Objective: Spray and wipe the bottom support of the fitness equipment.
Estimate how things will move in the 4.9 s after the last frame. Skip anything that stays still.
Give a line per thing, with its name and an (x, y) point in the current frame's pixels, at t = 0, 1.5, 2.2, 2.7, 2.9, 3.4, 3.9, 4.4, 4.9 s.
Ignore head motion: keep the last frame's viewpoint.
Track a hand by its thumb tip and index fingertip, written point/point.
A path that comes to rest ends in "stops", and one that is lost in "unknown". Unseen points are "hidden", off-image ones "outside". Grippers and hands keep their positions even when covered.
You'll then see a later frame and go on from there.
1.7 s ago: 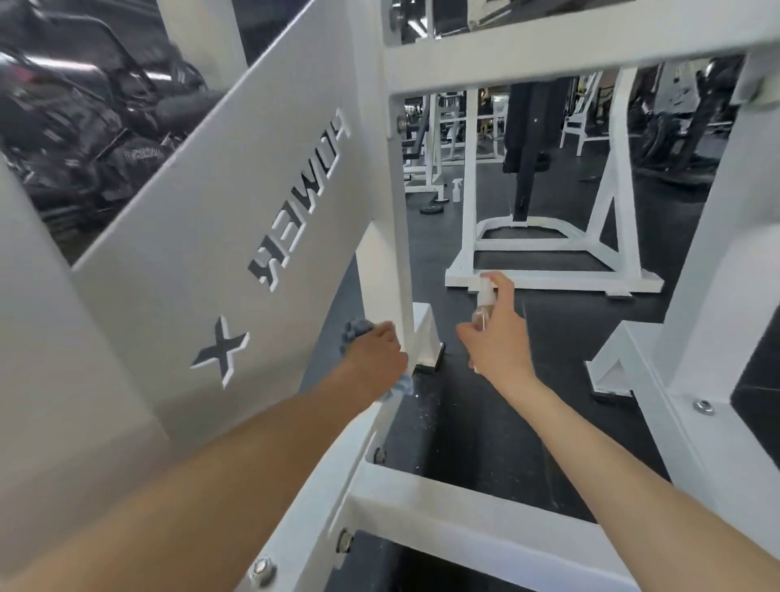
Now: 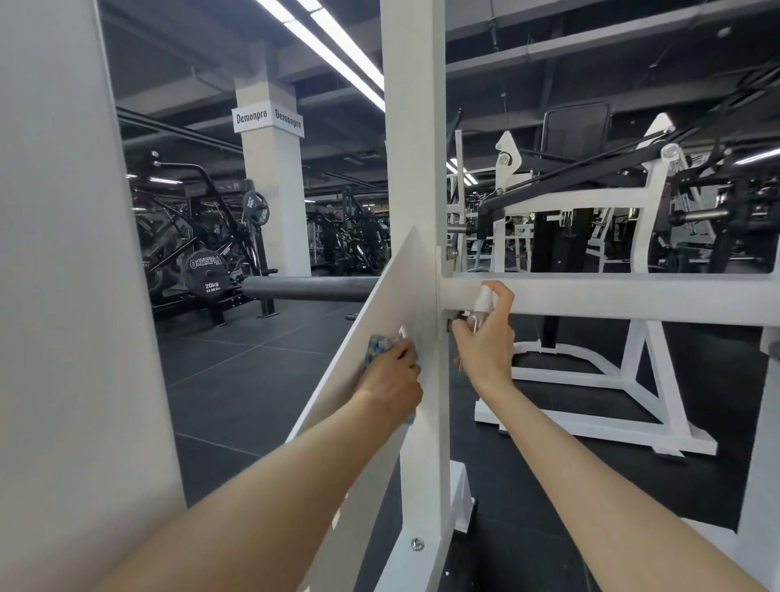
blue and white striped cloth: (384, 352) (335, 379) (356, 307) (408, 384) (408, 382) (396, 418) (331, 582) (324, 507) (306, 493)
small clear spray bottle: (479, 317) (442, 378) (479, 385) (501, 427) (496, 430) (497, 468) (488, 507) (479, 504) (448, 523)
left hand: (410, 392)/(400, 378) (321, 402)/(323, 386) (392, 321)/(397, 274) (405, 420)/(392, 428) (418, 423)/(432, 396) (417, 477)/(411, 468) outside/(359, 588) (352, 549)/(379, 481) (328, 560)/(355, 477)
right hand: (461, 322)/(479, 286) (427, 383)/(438, 335) (459, 389)/(475, 341) (485, 428)/(495, 385) (479, 433)/(489, 390) (477, 473)/(489, 427) (469, 505)/(482, 455) (456, 504)/(471, 453) (425, 531)/(442, 470)

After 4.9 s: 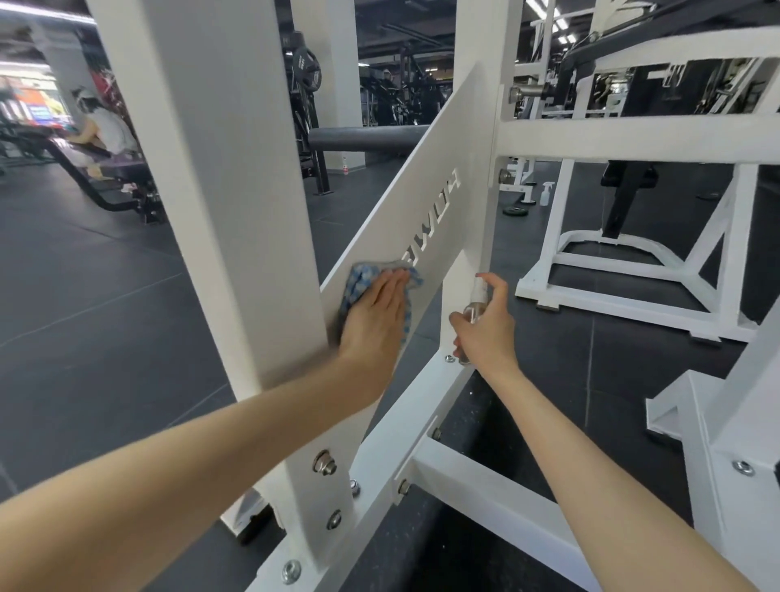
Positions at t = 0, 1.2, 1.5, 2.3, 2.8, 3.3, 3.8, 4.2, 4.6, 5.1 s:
blue and white striped cloth: (372, 281) (370, 430) (394, 450) (438, 365) (493, 271) (532, 161) (670, 134) (606, 139) (747, 132) outside
small clear spray bottle: (475, 311) (488, 373) (484, 391) (536, 396) (609, 265) (711, 149) outside outside outside outside
left hand: (386, 324)/(407, 274) (380, 447)/(386, 441) (401, 508)/(379, 456) (450, 372)/(442, 349) (506, 284)/(505, 236) (542, 176)/(540, 117) (658, 151)/(712, 92) (605, 168)/(641, 94) (753, 155)/outside outside
right hand: (457, 314)/(476, 276) (464, 369)/(489, 334) (471, 392)/(485, 357) (522, 395)/(535, 363) (596, 276)/(614, 231) (698, 160)/(728, 105) outside outside outside outside

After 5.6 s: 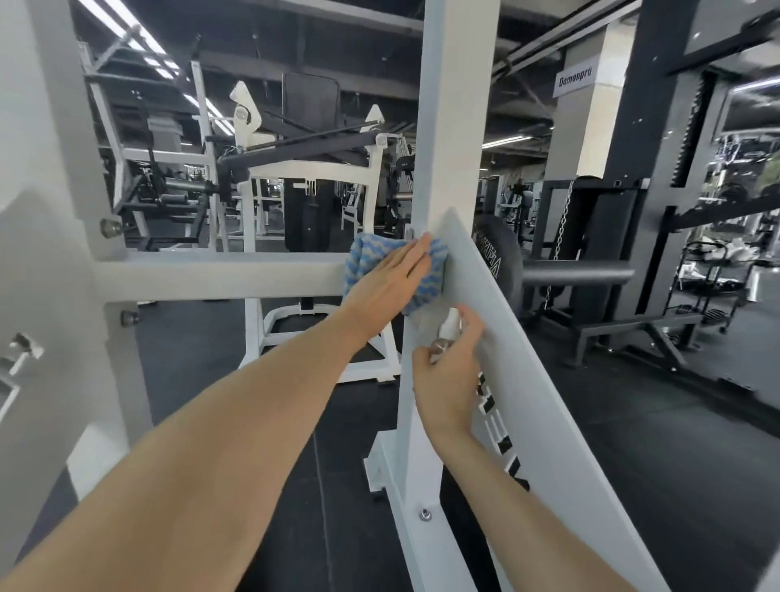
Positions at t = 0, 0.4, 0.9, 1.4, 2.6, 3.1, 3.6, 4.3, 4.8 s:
blue and white striped cloth: (394, 269) (408, 302) (397, 396) (375, 545) outside outside outside outside outside
small clear spray bottle: (444, 342) (449, 375) (441, 469) outside outside outside outside outside outside
left hand: (387, 273)/(428, 237) (413, 326)/(415, 327) (408, 416)/(425, 394) (385, 564)/(418, 532) outside outside outside outside outside
right hand: (425, 349)/(450, 306) (433, 383)/(456, 342) (423, 472)/(443, 426) outside/(448, 560) outside outside outside outside outside

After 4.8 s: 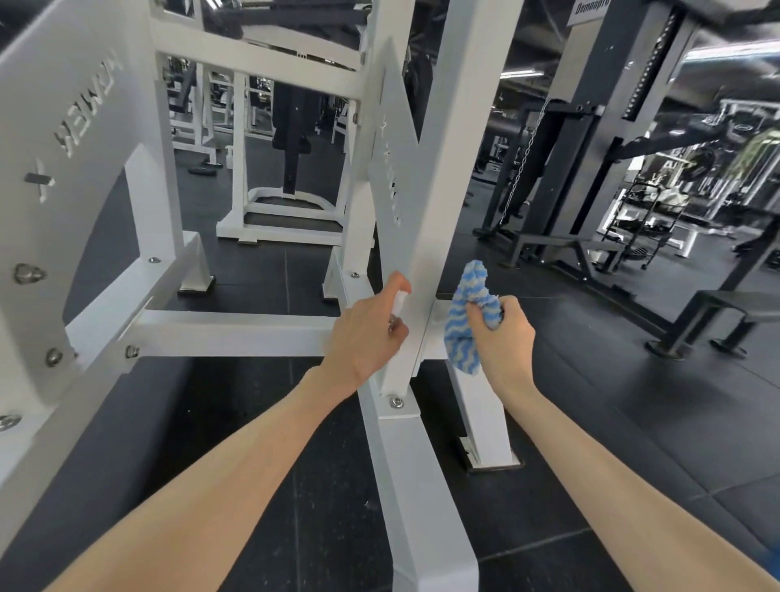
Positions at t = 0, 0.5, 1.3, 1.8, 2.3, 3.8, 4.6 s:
blue and white striped cloth: (468, 317) (428, 259) (410, 288) (396, 324) (377, 454) (379, 469) outside
small clear spray bottle: (394, 317) (371, 308) (324, 323) (321, 341) (314, 359) (337, 418) (326, 474)
left hand: (403, 318)/(403, 287) (375, 310)/(378, 278) (340, 319)/(337, 284) (337, 338)/(334, 303) (325, 367)/(331, 322) (347, 433)/(362, 381) (332, 488)/(355, 433)
right hand: (473, 301)/(483, 308) (426, 261)/(438, 250) (384, 313)/(378, 306) (380, 344)/(380, 339) (360, 479)/(366, 467) (375, 506)/(374, 488) outside

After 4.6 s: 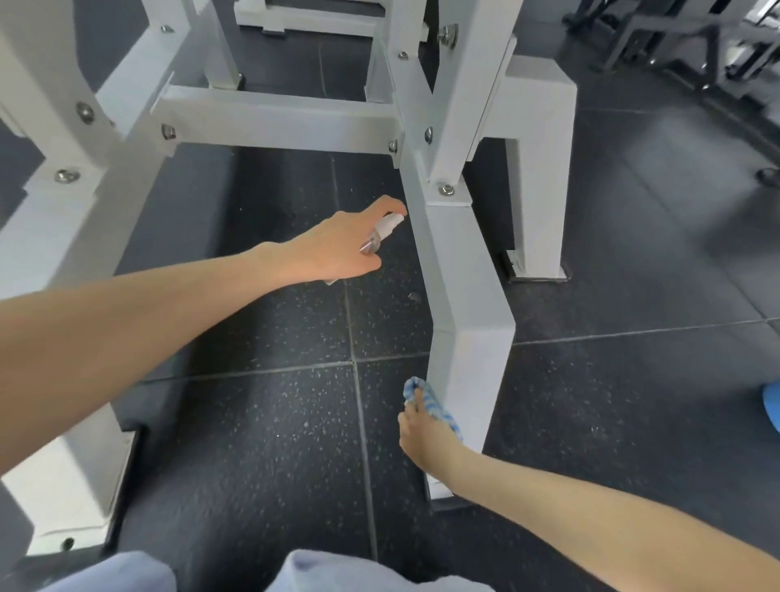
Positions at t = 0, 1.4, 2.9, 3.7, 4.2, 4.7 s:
blue and white striped cloth: (427, 402) (456, 392) (496, 399) (470, 220) (430, 198) (234, 207)
small clear spray bottle: (370, 242) (408, 219) (445, 226) (385, 164) (325, 146) (98, 172)
left hand: (377, 253)/(400, 204) (420, 234)/(446, 185) (458, 241)/(486, 191) (403, 175)/(410, 120) (341, 155)/(341, 92) (90, 187)/(116, 136)
right hand: (431, 438)/(436, 434) (477, 402)/(427, 404) (507, 393)/(481, 404) (445, 229)/(468, 193) (434, 209)/(422, 192) (246, 199)/(228, 190)

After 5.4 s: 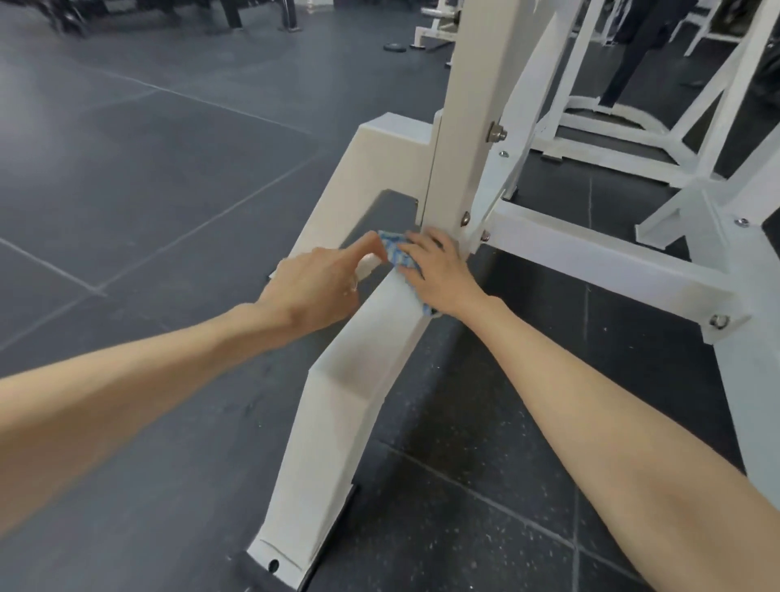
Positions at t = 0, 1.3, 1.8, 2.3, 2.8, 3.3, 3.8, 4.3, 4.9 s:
blue and white striped cloth: (401, 253) (301, 491) (315, 364) (460, 277) (420, 320) (388, 400) (371, 180) (378, 136) (356, 158)
small clear spray bottle: (362, 271) (215, 363) (205, 344) (327, 308) (342, 323) (272, 337) (282, 232) hidden hidden
left hand: (349, 275)/(377, 244) (268, 309)/(243, 371) (249, 287)/(230, 353) (370, 253)/(347, 315) (394, 271)/(367, 328) (321, 281)/(298, 345) (313, 183)/(295, 227) (323, 145)/(317, 186) (285, 172)/(286, 210)
right hand: (405, 261)/(402, 239) (304, 534)/(296, 513) (297, 389)/(311, 378) (473, 263)/(460, 270) (431, 322)/(429, 312) (396, 393)/(394, 380) (372, 208)/(377, 161) (395, 171)/(377, 119) (348, 170)/(335, 153)

